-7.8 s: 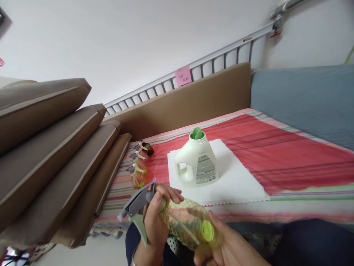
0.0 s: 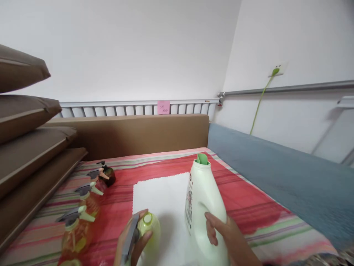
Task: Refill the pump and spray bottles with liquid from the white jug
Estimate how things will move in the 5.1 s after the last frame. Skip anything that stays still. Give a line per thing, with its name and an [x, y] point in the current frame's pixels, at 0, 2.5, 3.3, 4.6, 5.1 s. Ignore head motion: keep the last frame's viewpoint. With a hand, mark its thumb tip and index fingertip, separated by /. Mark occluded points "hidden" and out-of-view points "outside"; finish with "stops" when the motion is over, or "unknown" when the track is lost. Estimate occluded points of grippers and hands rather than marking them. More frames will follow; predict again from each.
white detergent jug with green spout: [204, 211] [205, 200] [205, 203] [247, 169] [211, 196]
clear yellow-green bottle: [149, 233] [158, 218] [161, 247] [157, 240] [157, 242]
gray and green spray head with tube: [131, 238] [123, 221] stops
left hand: [147, 227]/[144, 213] [146, 226]/[138, 208] [162, 230]/[160, 223] [163, 238]/[154, 225] [164, 239]/[155, 225]
right hand: [206, 211]/[217, 239] [204, 214]/[211, 225] [202, 215]/[211, 230] [257, 186]/[266, 197] [215, 205]/[223, 217]

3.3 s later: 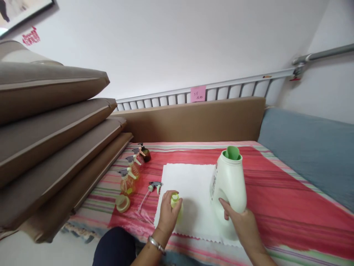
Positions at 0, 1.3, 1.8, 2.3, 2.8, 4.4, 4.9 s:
white detergent jug with green spout: [228, 192] [286, 165] [236, 188] [234, 188] [245, 190] hidden [238, 238]
left hand: [179, 197]/[178, 193] [180, 204]/[175, 194] [181, 206]/[175, 194] [181, 207]/[174, 194] [183, 209]/[176, 196] [186, 212]/[179, 194] [187, 213]/[179, 194]
right hand: [220, 200]/[228, 215] [290, 183]/[305, 199] [237, 196]/[246, 209] [235, 197]/[240, 204] [247, 191]/[260, 210] unknown

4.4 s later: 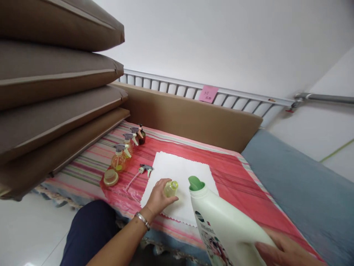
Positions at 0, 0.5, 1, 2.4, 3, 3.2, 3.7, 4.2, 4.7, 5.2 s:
white detergent jug with green spout: hidden [226, 227] [230, 228] [239, 227] [242, 228] [242, 227] [242, 226] [241, 225] stops

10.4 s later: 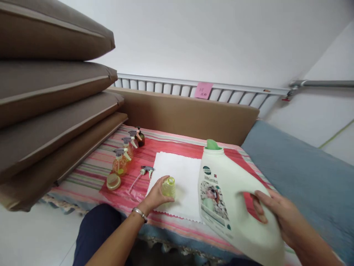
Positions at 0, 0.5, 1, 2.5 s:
white detergent jug with green spout: [235, 202] [228, 185] hidden [214, 194]
clear yellow-green bottle: [169, 188] [165, 193] [165, 197] [166, 194]
gray and green spray head with tube: [147, 170] [147, 170] [147, 170] [203, 173]
left hand: [173, 200]/[169, 177] [169, 201]/[161, 182] [169, 208]/[161, 186] [170, 203]/[163, 183]
right hand: [253, 188]/[260, 208] [235, 188]/[236, 199] unknown

